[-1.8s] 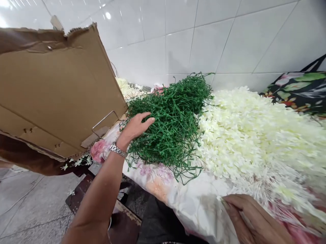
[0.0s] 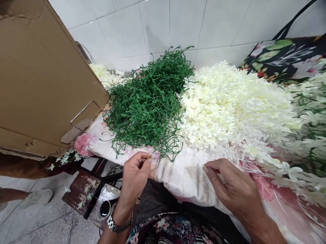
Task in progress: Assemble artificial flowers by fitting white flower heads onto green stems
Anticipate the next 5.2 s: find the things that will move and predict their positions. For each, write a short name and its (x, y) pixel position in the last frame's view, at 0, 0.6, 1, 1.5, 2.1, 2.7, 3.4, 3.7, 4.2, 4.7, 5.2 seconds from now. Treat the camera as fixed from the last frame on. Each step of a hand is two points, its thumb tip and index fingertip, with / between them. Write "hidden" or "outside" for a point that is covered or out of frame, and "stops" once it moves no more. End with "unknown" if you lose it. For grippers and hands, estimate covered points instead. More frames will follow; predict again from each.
green forked plastic stem: (155, 161) (179, 183) (192, 191) (194, 193) (197, 186) (193, 182) (190, 184) (196, 185) (193, 182) (191, 181) (193, 185)
white flower head: (205, 167) (209, 186) (205, 195) (200, 193) (201, 185) (196, 181) (197, 185) (200, 186) (197, 182) (194, 183) (196, 185)
left hand: (151, 162)/(152, 163) (180, 182)/(182, 186) (193, 189)/(196, 194) (193, 192)/(200, 199) (193, 185)/(199, 194) (189, 181)/(196, 191) (192, 183)/(194, 192) (194, 184)/(197, 193) (192, 180)/(197, 190) (193, 180)/(195, 190) (194, 182)/(195, 191)
right hand: (209, 169)/(206, 172) (213, 185)/(212, 188) (212, 195)/(211, 199) (210, 196)/(207, 201) (208, 186)/(205, 189) (201, 182)/(199, 186) (208, 189)/(201, 186) (208, 187)/(201, 191) (203, 181)/(199, 186) (203, 185)/(198, 185) (202, 186)/(198, 191)

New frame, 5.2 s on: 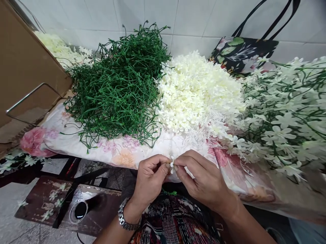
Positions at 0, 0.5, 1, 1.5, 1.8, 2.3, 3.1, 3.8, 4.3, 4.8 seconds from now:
green forked plastic stem: (170, 165) (166, 163) (166, 166) (165, 164) (159, 163) (164, 176) (153, 156) (162, 135) (162, 139) (163, 145)
white flower head: (172, 165) (168, 163) (170, 168) (168, 165) (165, 161) (173, 206) (145, 200) (169, 159) (171, 170) (173, 183)
thin white stamen: hidden hidden hidden hidden hidden hidden (197, 152) (198, 145) (204, 142) (198, 145)
left hand: (170, 163)/(172, 170) (168, 162)/(169, 172) (169, 166)/(169, 174) (171, 165)/(168, 174) (159, 160)/(162, 163) (150, 178)/(162, 167) (165, 157)/(166, 161) (176, 135)/(177, 137) (172, 127)/(176, 131) (185, 139)/(181, 145)
right hand: (178, 164)/(174, 170) (175, 161)/(171, 167) (177, 168)/(172, 171) (176, 164)/(171, 170) (182, 181)/(178, 172) (187, 175)/(175, 180) (203, 152)/(199, 156) (204, 144)/(200, 149) (211, 140)/(206, 144) (204, 146)/(202, 146)

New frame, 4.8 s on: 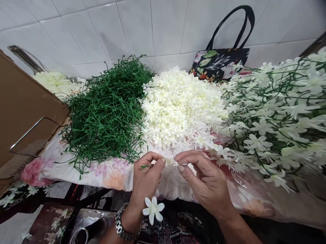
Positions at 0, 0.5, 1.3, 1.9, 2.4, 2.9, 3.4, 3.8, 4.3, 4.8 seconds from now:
green forked plastic stem: (145, 167) (146, 176) (141, 176) (150, 176) (159, 178) (170, 179) (168, 179) (164, 177) (164, 179) (164, 182)
white flower head: (153, 209) (152, 225) (147, 221) (154, 225) (162, 232) (153, 229) (151, 223) (152, 219) (149, 218) (146, 219)
white flower head: (170, 161) (171, 169) (169, 172) (171, 172) (168, 174) (177, 177) (171, 175) (167, 175) (168, 176) (168, 181)
thin white stamen: (176, 165) (177, 170) (172, 171) (176, 173) (174, 177) (184, 175) (176, 176) (171, 173) (173, 175) (172, 181)
left hand: (166, 158)/(163, 165) (170, 166)/(166, 174) (170, 171)/(165, 172) (170, 172)/(169, 172) (173, 178)/(174, 185) (168, 181)/(176, 185) (164, 179)/(168, 191) (162, 177)/(165, 189) (162, 178)/(164, 190) (163, 180)/(164, 194)
right hand: (182, 165)/(180, 166) (179, 169)/(175, 172) (171, 181)/(172, 164) (180, 173)/(175, 177) (175, 177)/(169, 181) (184, 175)/(182, 180) (176, 177)/(173, 180) (172, 174)/(170, 178) (173, 178)/(170, 176) (178, 184)/(169, 183)

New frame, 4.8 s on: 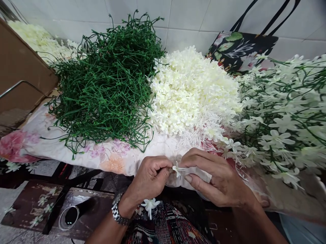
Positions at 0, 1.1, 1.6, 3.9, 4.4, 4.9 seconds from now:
right hand: (188, 172)/(180, 171) (181, 166)/(177, 170) (182, 168)/(177, 171) unknown

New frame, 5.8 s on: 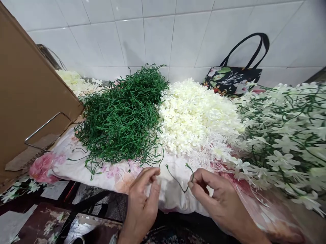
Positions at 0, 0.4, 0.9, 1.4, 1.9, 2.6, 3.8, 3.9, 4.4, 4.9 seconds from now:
green forked plastic stem: (183, 188) (173, 180) (171, 168) (176, 165) (181, 163) (184, 176) (175, 186) stops
white flower head: hidden hidden hidden hidden (194, 174) (198, 188) (189, 191) (189, 190) (190, 189) (190, 184)
thin white stamen: hidden hidden hidden (206, 161) (204, 164) (202, 187) (195, 193) (197, 191) (194, 190) hidden
left hand: (156, 177)/(161, 170) (183, 183)/(183, 185) (177, 170)/(175, 174) (179, 152)/(187, 154) (189, 167)/(187, 171) (196, 181)/(194, 185) (194, 187)/(187, 189) (193, 186)/(187, 189) (190, 185)/(188, 188) (187, 184)/(189, 187)
right hand: (193, 182)/(197, 193) (181, 192)/(182, 204) (212, 164)/(200, 166) (209, 160)/(205, 163) (213, 165)/(207, 164) (199, 185)/(198, 189) (199, 192)/(193, 195) (198, 192)/(194, 194) (199, 188)/(195, 193) (195, 185)/(191, 187)

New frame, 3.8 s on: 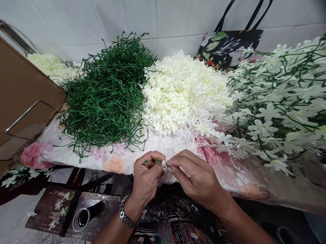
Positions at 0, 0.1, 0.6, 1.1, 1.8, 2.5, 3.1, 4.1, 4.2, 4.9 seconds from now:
green forked plastic stem: (152, 162) (152, 162) (155, 162) (156, 162) (167, 171) (165, 169) (163, 167) (167, 168) (168, 169) (161, 170)
white flower head: (165, 165) (165, 165) (167, 164) (168, 160) (173, 161) (171, 162) (167, 160) (173, 163) (173, 163) (168, 165)
left hand: (169, 161)/(164, 164) (168, 161)/(164, 164) (167, 161)/(166, 164) (166, 160)/(168, 163) (165, 168)/(170, 178) (164, 167)/(163, 178) (164, 164)/(164, 176) (164, 169)/(167, 178) (164, 170)/(167, 177) (163, 167)/(160, 179)
right hand: (173, 165)/(168, 169) (173, 165)/(169, 168) (175, 162)/(170, 167) (172, 160)/(169, 162) (181, 161)/(176, 167) (178, 160)/(173, 165) (174, 161)/(168, 164) (178, 162)/(175, 168) (178, 162)/(175, 169) (176, 165)/(172, 167)

